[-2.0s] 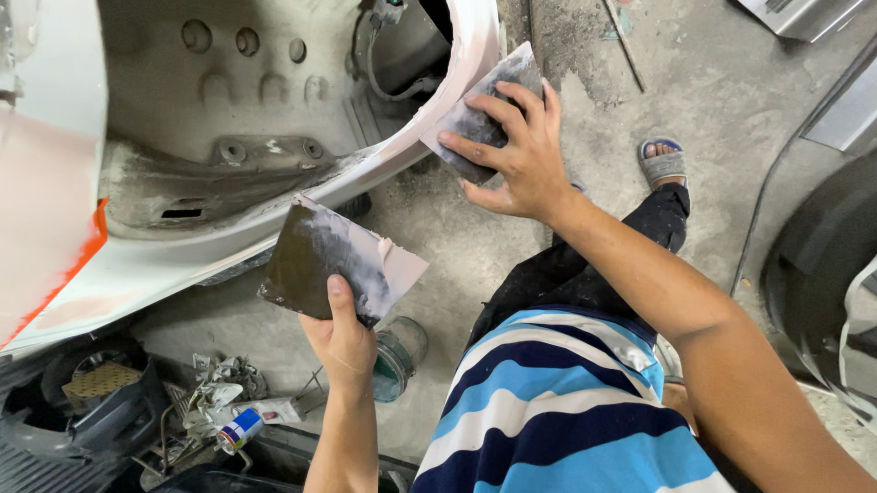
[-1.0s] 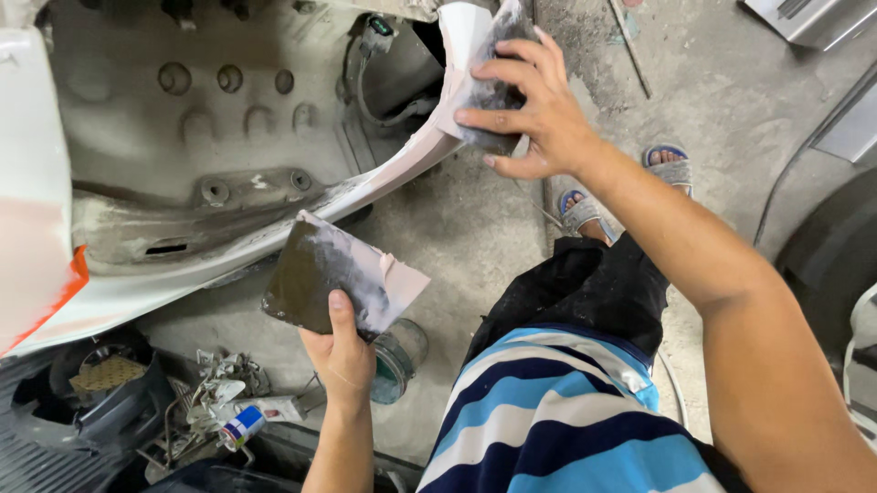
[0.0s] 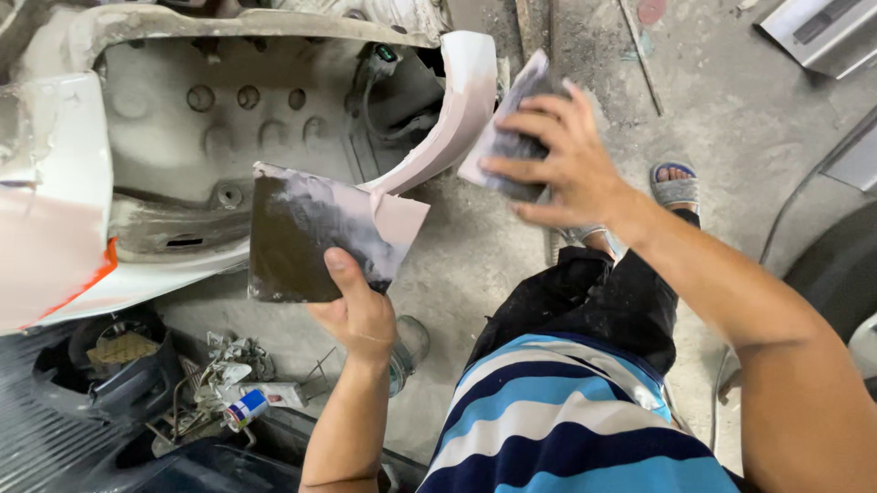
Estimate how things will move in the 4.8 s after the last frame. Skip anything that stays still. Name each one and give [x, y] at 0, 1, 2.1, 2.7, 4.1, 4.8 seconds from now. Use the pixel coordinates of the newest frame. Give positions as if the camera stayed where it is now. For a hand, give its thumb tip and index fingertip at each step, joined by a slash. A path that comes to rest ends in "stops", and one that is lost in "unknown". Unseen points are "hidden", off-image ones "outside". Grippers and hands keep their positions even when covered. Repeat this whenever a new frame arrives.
large metal putty plate with pink filler: [330, 236] [338, 238] [338, 242] [340, 235] [421, 230] [377, 256]
small metal filler spreader: [518, 130] [496, 50] [518, 78] [499, 78] [531, 205] [488, 52]
left hand: [339, 254]/[331, 226] [345, 249]/[336, 224] [342, 253]/[336, 227] [345, 249]/[340, 225] [402, 243]/[408, 219] [360, 273]/[366, 241]
right hand: [508, 210]/[480, 173] [511, 133]/[469, 93] [516, 151]/[488, 110] [497, 158]/[468, 119] [563, 276]/[511, 234] [491, 116]/[467, 76]

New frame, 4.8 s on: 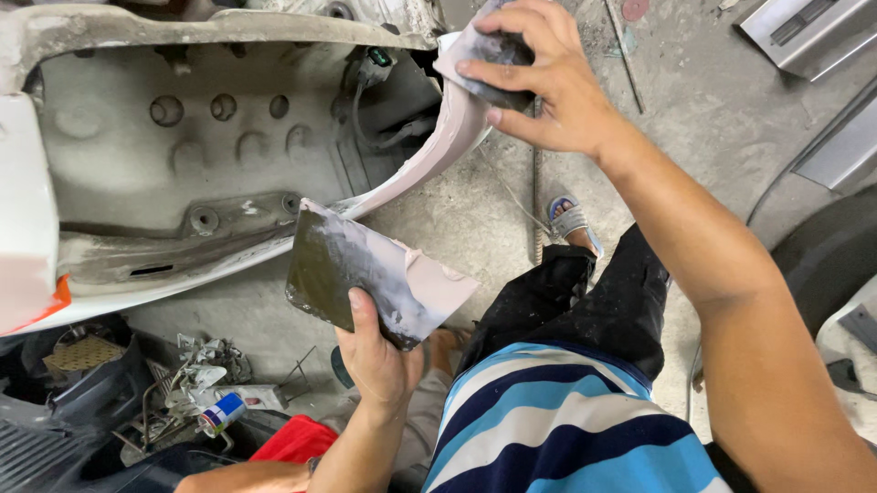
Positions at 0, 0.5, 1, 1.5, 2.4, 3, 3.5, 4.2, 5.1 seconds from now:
large metal putty plate with pink filler: [373, 275] [376, 269] [365, 280] [365, 282] [326, 307] [294, 308] [261, 334] [405, 328] [304, 379]
small metal filler spreader: [491, 55] [504, 130] [492, 114] [489, 136] [513, 125] [449, 159] [362, 263] [521, 350] [494, 122]
left hand: [355, 295]/[359, 258] [359, 291]/[361, 254] [355, 302]/[355, 267] [357, 304]/[358, 269] [314, 327]/[319, 289] [280, 329]/[285, 288] [252, 360]/[253, 315] [383, 326]/[412, 312] [278, 402]/[289, 354]
right hand: [492, 124]/[468, 80] [480, 201]/[462, 172] [483, 197]/[454, 169] [465, 207]/[446, 183] [530, 152]/[499, 110] [460, 206]/[417, 160] [353, 301]/[331, 272] [535, 402]/[465, 377] [511, 149]/[481, 102]

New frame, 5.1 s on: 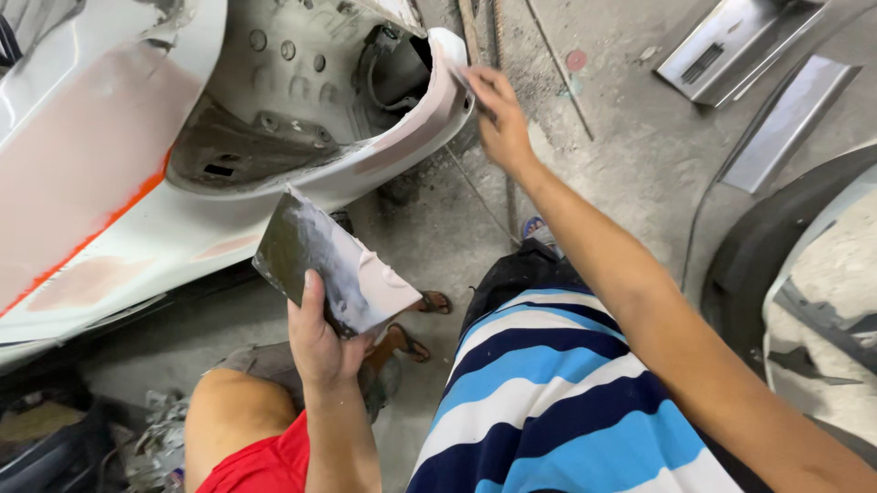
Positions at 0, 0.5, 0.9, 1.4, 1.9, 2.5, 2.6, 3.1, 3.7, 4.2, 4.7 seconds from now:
large metal putty plate with pink filler: [330, 264] [319, 269] [308, 269] [297, 279] [317, 260] [344, 249] [345, 246] [366, 240] [415, 236] [425, 226] [433, 231]
small metal filler spreader: [471, 90] [457, 115] [460, 131] [365, 197] [452, 175] [535, 94] [530, 100] [439, 146] [435, 85] [515, 127] [460, 110]
left hand: [311, 276]/[318, 247] [300, 276]/[305, 253] [288, 281]/[296, 255] [280, 291]/[285, 265] [305, 275]/[306, 249] [335, 260]/[338, 239] [336, 257]/[340, 236] [358, 251]/[365, 229] [402, 239]/[412, 222] [411, 229]/[424, 211] [413, 236]/[429, 219]
right hand: [486, 115]/[462, 72] [467, 134]/[445, 97] [457, 146]/[453, 108] [373, 216]/[354, 178] [477, 200]/[444, 163] [534, 79]/[539, 78] [536, 83]/[532, 69] [434, 138]/[433, 123] [425, 80]/[432, 68] [505, 121]/[510, 108] [455, 105]/[455, 100]

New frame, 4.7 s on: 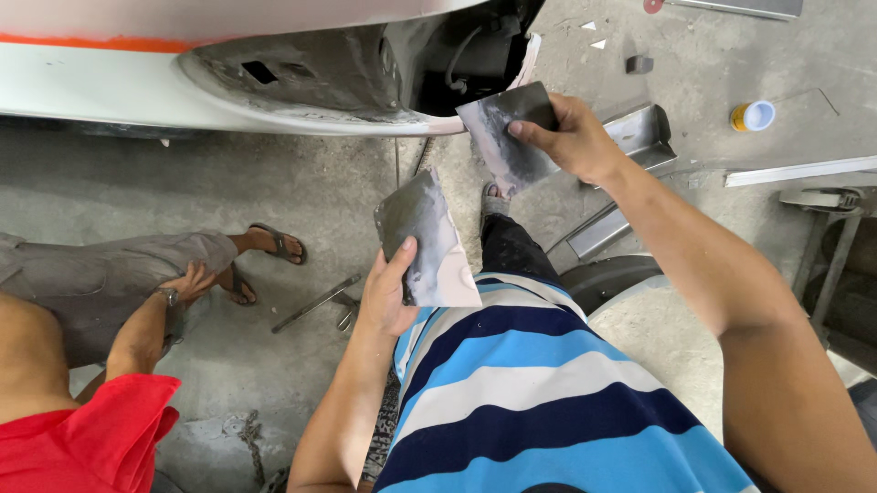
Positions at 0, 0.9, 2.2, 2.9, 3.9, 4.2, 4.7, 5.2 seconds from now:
large metal putty plate with pink filler: [426, 242] [464, 239] [451, 241] [475, 245] [491, 241] [498, 239] [533, 220] [510, 231]
small metal filler spreader: [511, 137] [585, 210] [570, 188] [558, 76] [580, 106] [579, 86] [627, 86] [594, 111]
left hand: [408, 243]/[419, 223] [457, 233]/[473, 222] [443, 235]/[458, 221] [459, 243]/[469, 228] [479, 236]/[488, 223] [485, 235]/[494, 222] [524, 215]/[537, 204] [499, 228]/[507, 208]
right hand: [511, 131]/[508, 122] [573, 205]/[563, 173] [565, 180]/[556, 165] [554, 65]/[549, 42] [579, 96]/[567, 84] [575, 75]/[565, 67] [628, 64]/[613, 54] [591, 100]/[583, 90]

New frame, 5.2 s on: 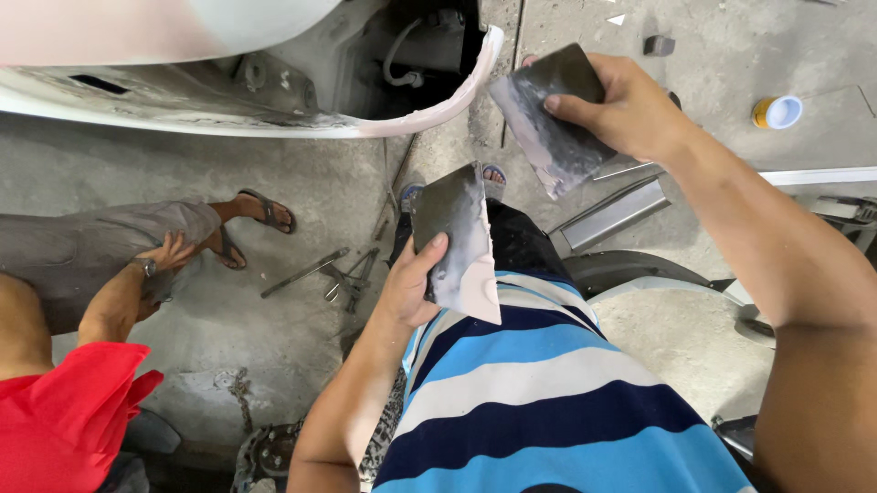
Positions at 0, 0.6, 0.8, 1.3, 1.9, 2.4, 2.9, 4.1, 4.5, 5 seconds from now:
large metal putty plate with pink filler: [455, 242] [463, 226] [457, 215] [357, 237] [409, 221] [451, 203] [362, 213] [340, 198] [340, 206] [340, 196]
small metal filler spreader: [554, 119] [597, 65] [551, 247] [557, 215] [575, 206] [512, 237] [493, 126] [462, 134] [500, 98] [509, 88]
left hand: [440, 239]/[456, 216] [450, 227]/[456, 206] [440, 220]/[442, 197] [346, 255]/[334, 215] [401, 233]/[400, 227] [451, 212]/[437, 215] [358, 237]/[343, 182] [332, 221]/[321, 162] [333, 223]/[327, 171] [329, 220]/[314, 155]
right hand: [550, 107]/[545, 93] [597, 69]/[597, 52] [563, 267]/[540, 242] [561, 222]/[566, 196] [567, 223]/[561, 193] [504, 266]/[484, 257] [480, 138]/[493, 104] [447, 163]/[460, 131] [492, 119]/[504, 79] [494, 114]/[507, 74]

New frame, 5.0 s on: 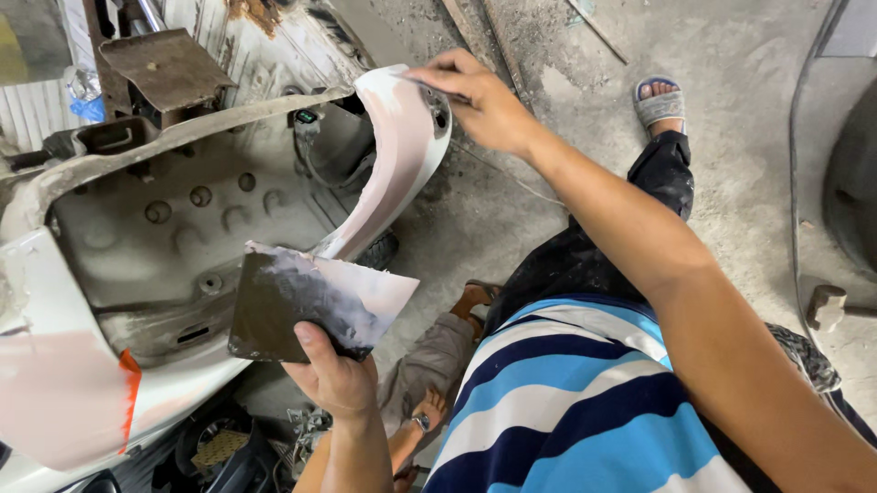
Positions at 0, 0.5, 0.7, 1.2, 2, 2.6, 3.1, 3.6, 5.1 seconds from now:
large metal putty plate with pink filler: [315, 304] [318, 291] [360, 241] [450, 212] [291, 279] [293, 272] [288, 280] [292, 279] [275, 277]
small metal filler spreader: [433, 81] [440, 168] [489, 204] [581, 99] [449, 82] [433, 74] [431, 75] [441, 165] [432, 73]
left hand: [303, 330]/[283, 292] [306, 316]/[296, 280] [342, 254]/[352, 230] [438, 229]/[445, 198] [282, 305]/[279, 267] [283, 296]/[271, 261] [275, 302]/[268, 267] [281, 301]/[269, 266] [263, 299]/[261, 261]
right hand: [455, 106]/[410, 80] [449, 187]/[422, 158] [495, 228]/[476, 206] [607, 177]/[538, 150] [464, 105]/[418, 77] [448, 90]/[400, 76] [452, 91]/[403, 73] [454, 186]/[424, 161] [438, 85]/[396, 70]

